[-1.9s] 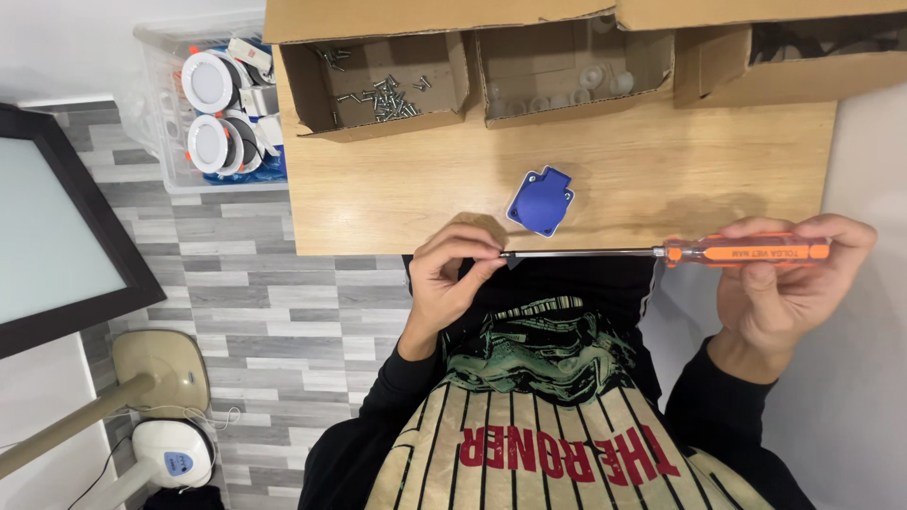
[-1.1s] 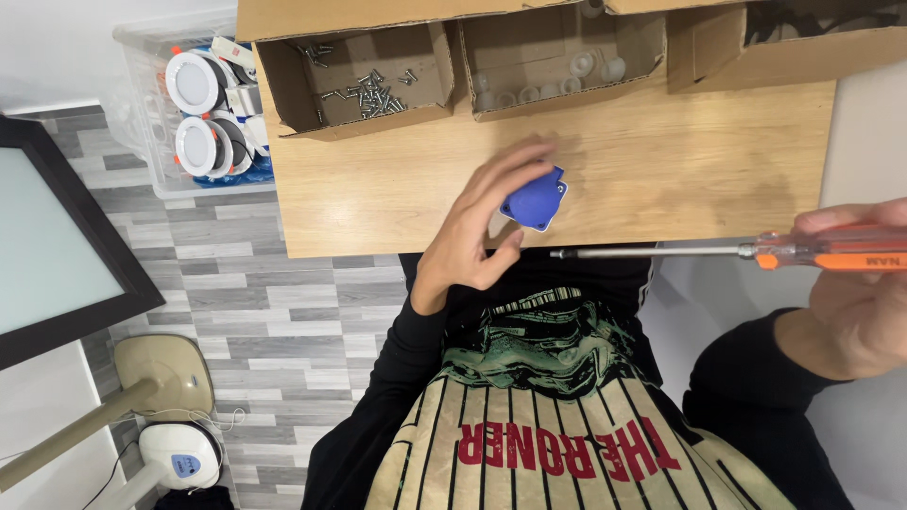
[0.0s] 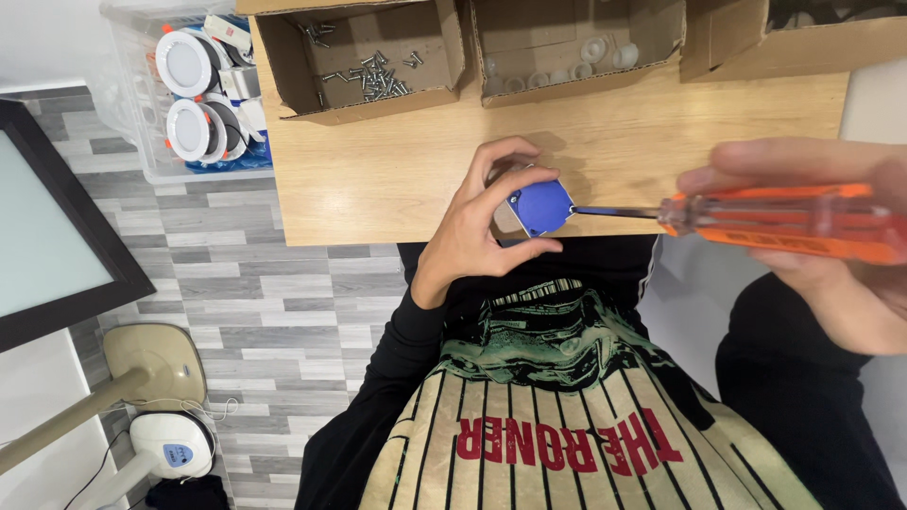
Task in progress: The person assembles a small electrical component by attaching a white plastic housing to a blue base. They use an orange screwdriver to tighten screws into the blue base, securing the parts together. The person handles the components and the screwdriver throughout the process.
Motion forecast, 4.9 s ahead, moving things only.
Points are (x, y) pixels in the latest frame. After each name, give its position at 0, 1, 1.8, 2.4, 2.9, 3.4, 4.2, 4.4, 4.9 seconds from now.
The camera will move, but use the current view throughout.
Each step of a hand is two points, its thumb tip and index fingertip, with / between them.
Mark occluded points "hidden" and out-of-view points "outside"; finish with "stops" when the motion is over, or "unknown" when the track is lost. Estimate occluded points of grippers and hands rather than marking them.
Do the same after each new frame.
orange-handled screwdriver: (694, 215) (698, 215) (690, 225) (696, 226) (689, 243) (691, 229) (677, 230) stops
left hand: (564, 247)/(554, 176) (554, 233)/(559, 175) stops
right hand: (765, 235)/(723, 148) (766, 232)/(705, 142) (748, 251)/(671, 167) (710, 221)/(695, 210) (696, 242)/(687, 259) (727, 148)/(682, 172) (669, 288)/(677, 221) (649, 254)/(754, 237) (736, 267)/(708, 238)

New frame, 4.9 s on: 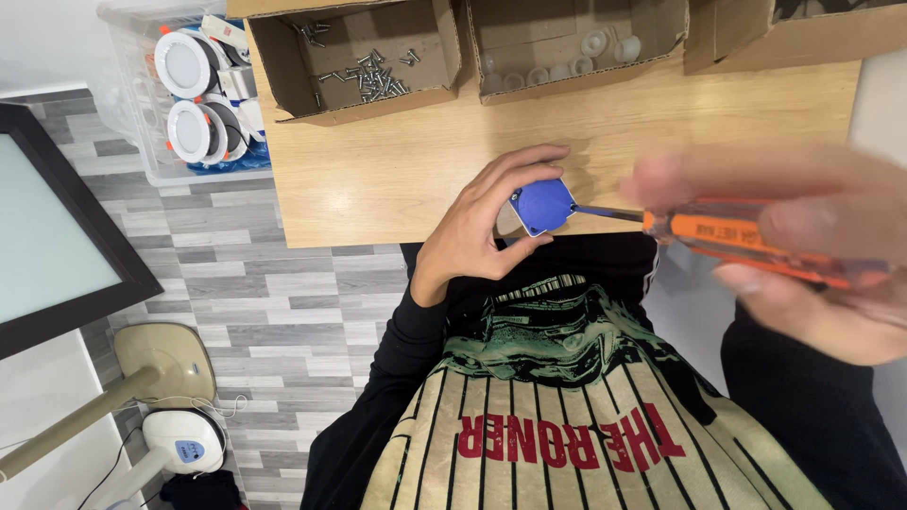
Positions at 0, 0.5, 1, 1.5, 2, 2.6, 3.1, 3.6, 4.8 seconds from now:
orange-handled screwdriver: (677, 225) (670, 230) (683, 248) (673, 227) (681, 259) (667, 233) (673, 279) (653, 228) (664, 200)
small silver screw: (572, 208) (576, 210) (574, 209) (578, 206) (580, 204) (584, 205) (597, 203) (597, 203) (610, 171)
left hand: (554, 231)/(561, 174) (557, 234)/(563, 177) (557, 234)/(562, 176) (559, 234)/(562, 176) (558, 232)/(562, 175) (561, 233)/(564, 174) (562, 234)/(565, 174) (566, 236)/(567, 173) (583, 239)/(553, 166)
right hand: (736, 266)/(708, 237) (669, 263)/(727, 218) (771, 260)/(670, 226) (679, 228)/(769, 274) (721, 299)/(679, 269) (671, 246)/(772, 282) (636, 279)/(565, 256) (644, 263)/(678, 257) (683, 213)/(766, 246)

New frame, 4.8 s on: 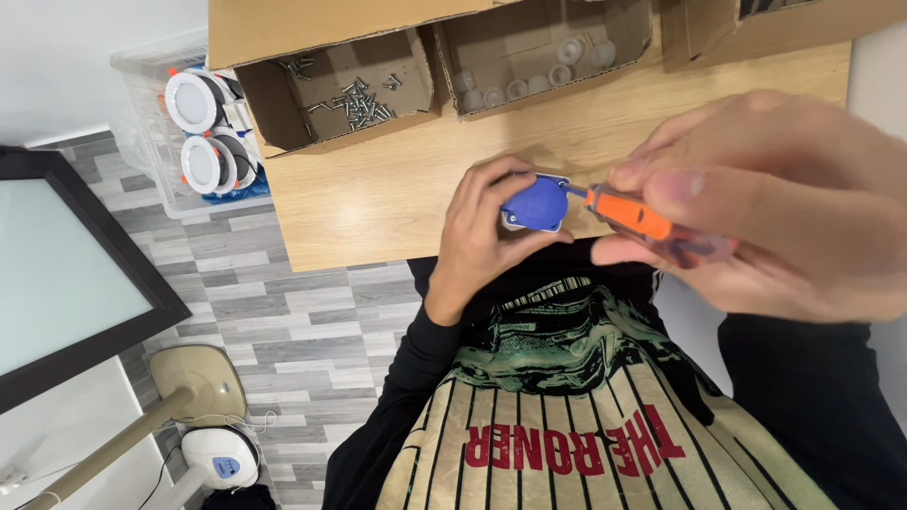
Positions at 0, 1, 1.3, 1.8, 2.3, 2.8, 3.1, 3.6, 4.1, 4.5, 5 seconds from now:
orange-handled screwdriver: (618, 208) (548, 94) (534, 71) (460, 56) (533, 87) (655, 208) (657, 239) (673, 242) (674, 261) (700, 283) (748, 241)
blue and white socket housing: (536, 203) (549, 192) (555, 201) (552, 200) (549, 201) (531, 198) stops
small silver screw: hidden hidden hidden (348, 57) (350, 69) (445, 209) (468, 247) (495, 259) (517, 273) (558, 292) (559, 222)
left hand: (569, 243)/(529, 175) (562, 213)/(528, 165) (568, 230)/(522, 171) (557, 213)/(520, 167) (566, 255)/(522, 172) (436, 242)/(438, 199) (471, 252)/(468, 239) (501, 267)/(491, 260) (518, 275)/(511, 273) (557, 329)/(548, 294) (528, 231)/(547, 197)

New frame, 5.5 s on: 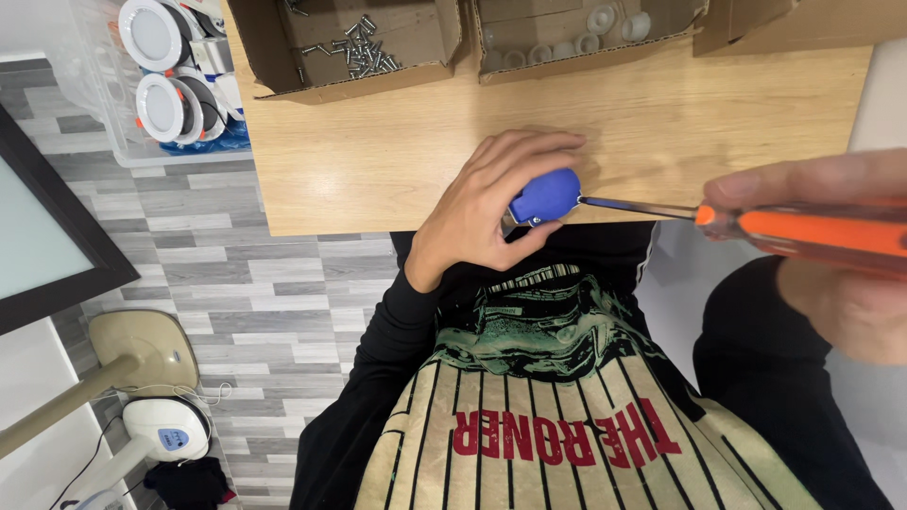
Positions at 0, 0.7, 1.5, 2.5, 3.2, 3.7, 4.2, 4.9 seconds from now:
orange-handled screwdriver: (726, 221) (712, 219) (712, 220) (697, 236) (699, 237) (702, 227) (737, 286) (688, 252)
small silver screw: (580, 200) (581, 197) (582, 197) (585, 197) (589, 196) (590, 199) (591, 196) (603, 198)
right hand: outside/(813, 176) (719, 209)/(759, 240) (720, 255)/(755, 178) (788, 281)/(709, 240) (827, 277)/(671, 219) (663, 267)/(751, 243) (798, 310)/(703, 280) (725, 307)/(641, 218)

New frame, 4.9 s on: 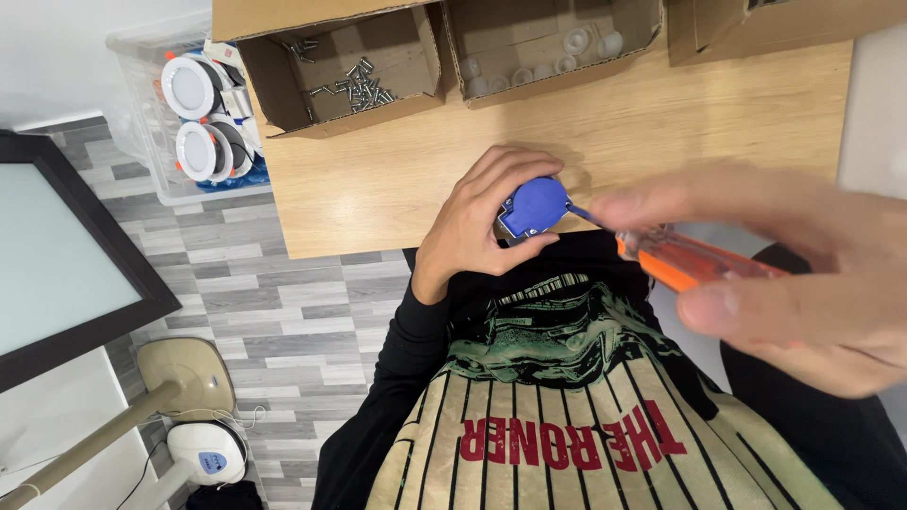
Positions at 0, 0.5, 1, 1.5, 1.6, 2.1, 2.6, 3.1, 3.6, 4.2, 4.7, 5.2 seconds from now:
orange-handled screwdriver: (649, 251) (644, 262) (645, 249) (658, 272) (659, 281) (637, 242) (654, 266) (635, 240) (635, 245) (633, 229) (620, 249) (629, 272)
right hand: (685, 300)/(607, 222) (681, 310)/(647, 286) (653, 292)/(610, 216) (706, 283)/(707, 260) (695, 276)/(696, 272) (635, 277)/(707, 304) (684, 272)/(633, 251) (653, 234)/(668, 224) (641, 300)/(575, 202) (625, 260)/(652, 257) (734, 308)/(665, 300) (634, 254)/(650, 253)

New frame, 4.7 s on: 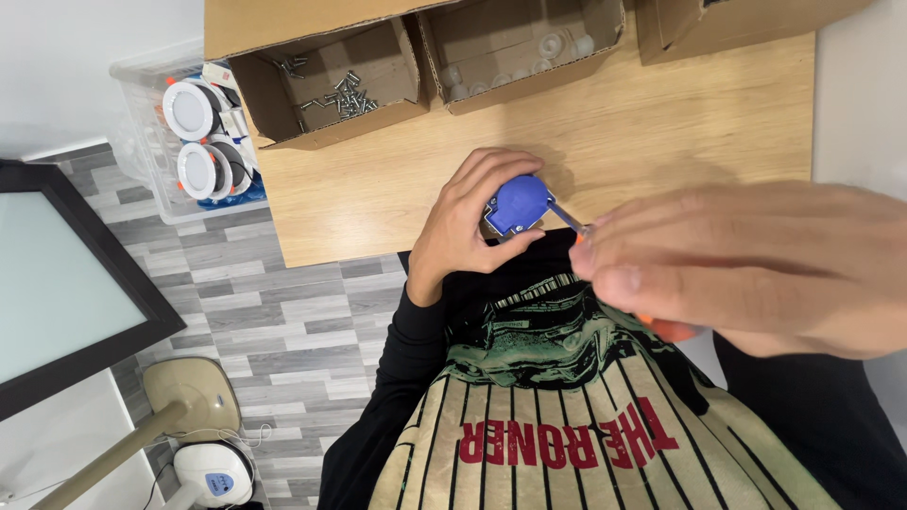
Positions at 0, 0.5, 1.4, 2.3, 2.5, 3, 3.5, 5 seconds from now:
orange-handled screwdriver: (587, 237) (604, 263) (609, 242) (660, 178) (593, 153) (569, 126) (582, 139) (625, 126)
left hand: (548, 234)/(539, 168) (549, 233)/(540, 167) (551, 250)/(529, 168) (550, 258)/(528, 186) (557, 259)/(525, 170) (539, 226)/(512, 165) (543, 238)/(506, 181) (540, 248)/(520, 148)
right hand: (702, 290)/(623, 279) (607, 244)/(618, 241) (582, 268)/(610, 189) (619, 200)/(649, 137) (577, 171)/(566, 114) (547, 136)/(553, 101) (565, 150)/(569, 123) (528, 219)/(528, 173)

